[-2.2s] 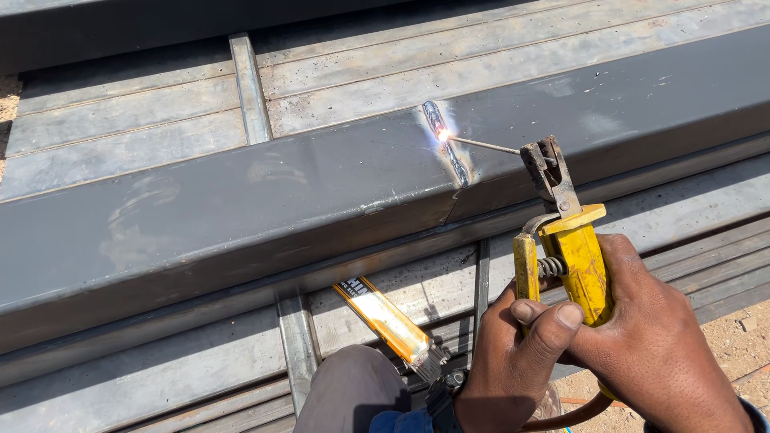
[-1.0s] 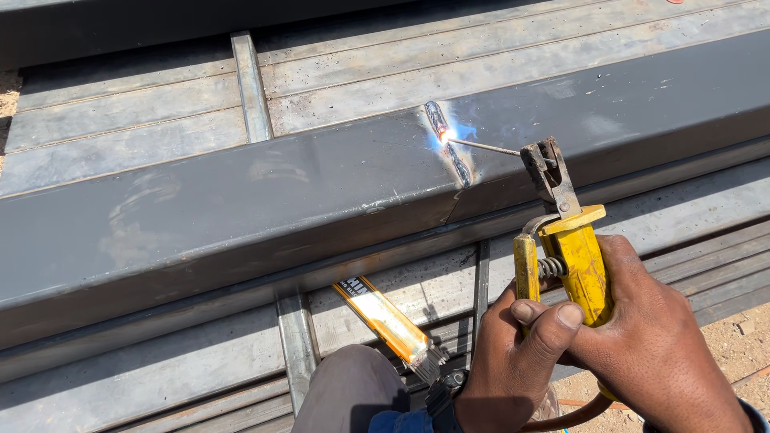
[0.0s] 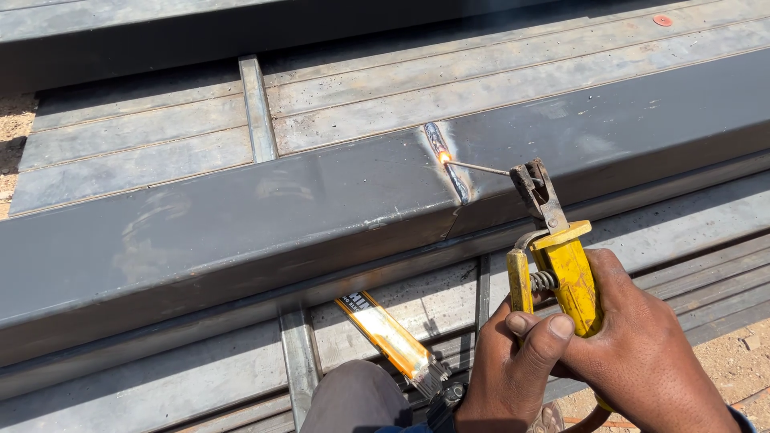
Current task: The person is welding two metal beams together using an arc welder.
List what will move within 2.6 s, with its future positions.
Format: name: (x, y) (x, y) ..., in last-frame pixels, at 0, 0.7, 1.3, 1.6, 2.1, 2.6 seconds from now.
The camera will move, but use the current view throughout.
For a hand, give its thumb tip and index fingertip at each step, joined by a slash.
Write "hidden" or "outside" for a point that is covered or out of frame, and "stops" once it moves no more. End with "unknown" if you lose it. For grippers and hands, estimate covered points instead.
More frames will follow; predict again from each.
right hand: (533, 318)/(580, 279) (541, 319)/(582, 279) (552, 321)/(582, 262) (549, 320)/(581, 268) (541, 317)/(580, 275) (549, 321)/(575, 267)

